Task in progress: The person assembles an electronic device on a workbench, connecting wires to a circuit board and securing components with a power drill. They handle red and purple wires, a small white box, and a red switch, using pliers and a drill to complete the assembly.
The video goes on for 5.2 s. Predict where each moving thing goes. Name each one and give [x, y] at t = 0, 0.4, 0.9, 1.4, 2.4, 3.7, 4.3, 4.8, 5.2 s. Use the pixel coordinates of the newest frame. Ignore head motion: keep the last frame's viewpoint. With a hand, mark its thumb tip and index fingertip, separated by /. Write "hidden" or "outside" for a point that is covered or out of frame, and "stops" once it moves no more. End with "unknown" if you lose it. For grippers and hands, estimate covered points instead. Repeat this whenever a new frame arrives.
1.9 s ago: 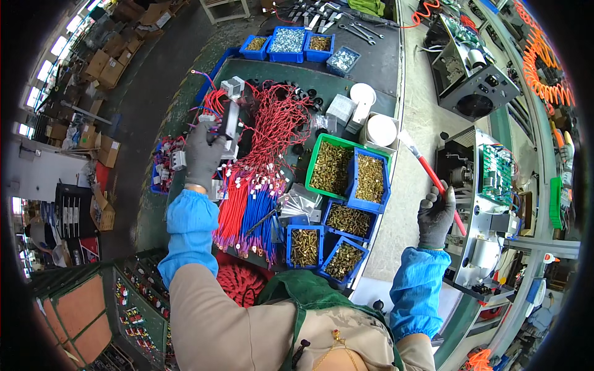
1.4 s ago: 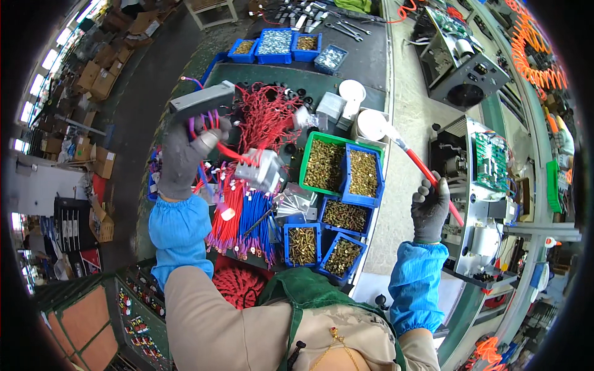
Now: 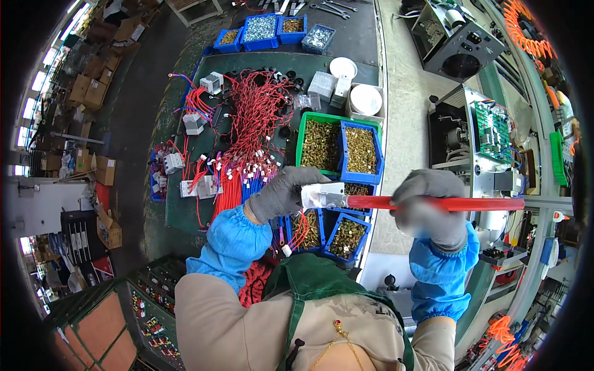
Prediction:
black and silver module with red and purple wires: [320, 195] [318, 193] [314, 193] [316, 191] [302, 188] [247, 208] [252, 205] [254, 197] [244, 214]
red-handled brush: [413, 202] [418, 206] [420, 206] [415, 208] [439, 104] [400, 108] stops
brass screws: hidden hidden hidden hidden hidden hidden hidden [313, 212] [331, 224]
left hand: [320, 205]/[330, 181] [321, 204]/[329, 182] [319, 203]/[325, 184] [319, 202]/[325, 181] [307, 199]/[312, 179] [265, 214]/[259, 194] [269, 211]/[263, 190] [266, 203]/[257, 185] [256, 225]/[254, 209]
right hand: [411, 204]/[399, 201] [406, 206]/[399, 204] [408, 205]/[398, 199] [432, 216]/[413, 214] [410, 122]/[412, 114] [310, 220]/[312, 215] [307, 222]/[306, 216] [315, 216]/[317, 214] [335, 225]/[332, 219]

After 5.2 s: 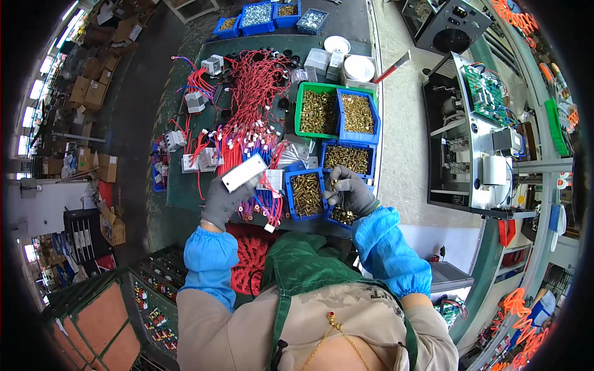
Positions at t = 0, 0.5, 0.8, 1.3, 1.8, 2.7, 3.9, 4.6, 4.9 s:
black and silver module with red and purple wires: [244, 173] [265, 213] [275, 218] [281, 175] [447, 366] outside outside outside outside
brass screws: [332, 184] [339, 180] [363, 179] [411, 251] outside hidden hidden hidden hidden
left hand: [256, 183]/[254, 170] [257, 191]/[263, 182] [262, 190]/[274, 188] [291, 137]/[312, 104] [466, 363]/[498, 340] outside stops
right hand: [337, 184]/[334, 178] [344, 185]/[341, 182] [368, 185]/[359, 184] [409, 265]/[412, 256] outside outside outside outside outside

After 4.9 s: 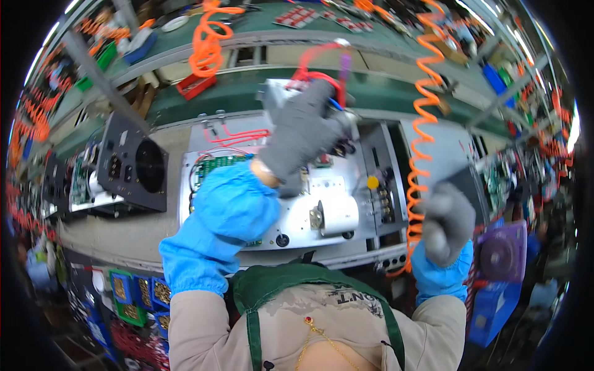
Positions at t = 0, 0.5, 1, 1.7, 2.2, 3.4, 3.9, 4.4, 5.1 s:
black and silver module with red and purple wires: [338, 147] [339, 124] [345, 137] [348, 167] [337, 176] [337, 182] [336, 181] [336, 183] [324, 186]
pneumatic screwdriver with green collar: [390, 264] [390, 264] [396, 262] [490, 171] [432, 119] [394, 130] [392, 128] [394, 133] [379, 160]
left hand: [349, 118]/[343, 98] [315, 100]/[312, 80] [333, 130]/[327, 94] [339, 164]/[347, 128] [329, 174]/[337, 143] [327, 179]/[327, 168] [326, 182]/[326, 170] [325, 183]/[324, 170] [324, 222]/[311, 201]
right hand: [412, 223]/[417, 210] [359, 273]/[366, 269] [372, 264]/[378, 260] [505, 169]/[500, 136] [396, 133]/[394, 103] [355, 159]/[351, 127] [355, 161]/[347, 129] [353, 165]/[346, 135] [338, 168]/[348, 140]

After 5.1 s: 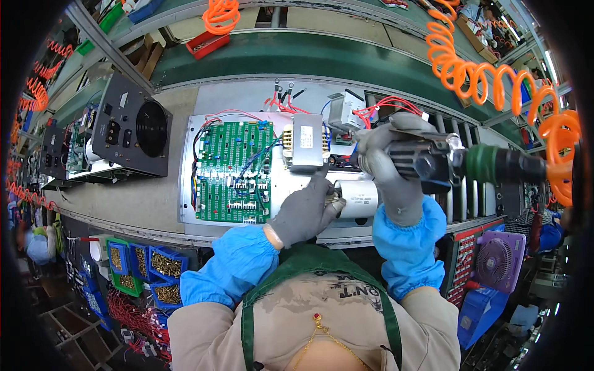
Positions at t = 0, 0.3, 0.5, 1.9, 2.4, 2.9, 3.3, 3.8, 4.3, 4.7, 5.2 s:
pneumatic screwdriver with green collar: [434, 162] [422, 152] [413, 155] [396, 167] [399, 138] [407, 153] [403, 149] [402, 146] [402, 145] [406, 148] [402, 144]
left hand: [339, 205]/[327, 179] [342, 205]/[330, 191] [342, 207]/[332, 171] [345, 209]/[336, 191] [345, 212]/[335, 194] [339, 206]/[334, 189] [336, 205]/[334, 201] stops
right hand: [371, 154]/[387, 124] [362, 143]/[384, 114] [354, 145]/[374, 116] [349, 178]/[346, 150] [344, 151]/[349, 122] [354, 143]/[361, 124] [349, 153]/[356, 132] [345, 146]/[354, 133] [344, 145]/[354, 131] [352, 149]/[362, 128] [347, 148]/[360, 133]

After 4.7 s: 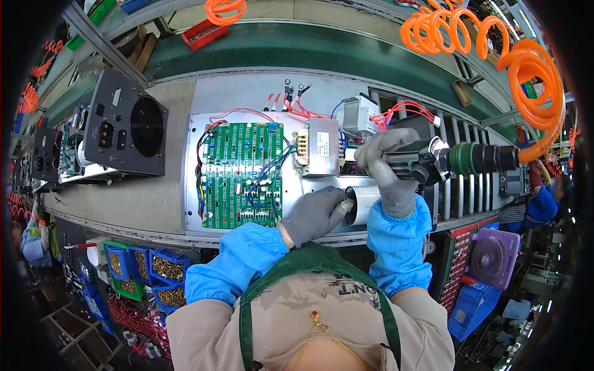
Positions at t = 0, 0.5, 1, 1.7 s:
pneumatic screwdriver with green collar: [424, 160] [422, 157] [440, 156] [457, 182]
right hand: [370, 158]/[382, 137] [366, 157]/[382, 145] [391, 156]/[402, 131] [425, 163]/[445, 142]

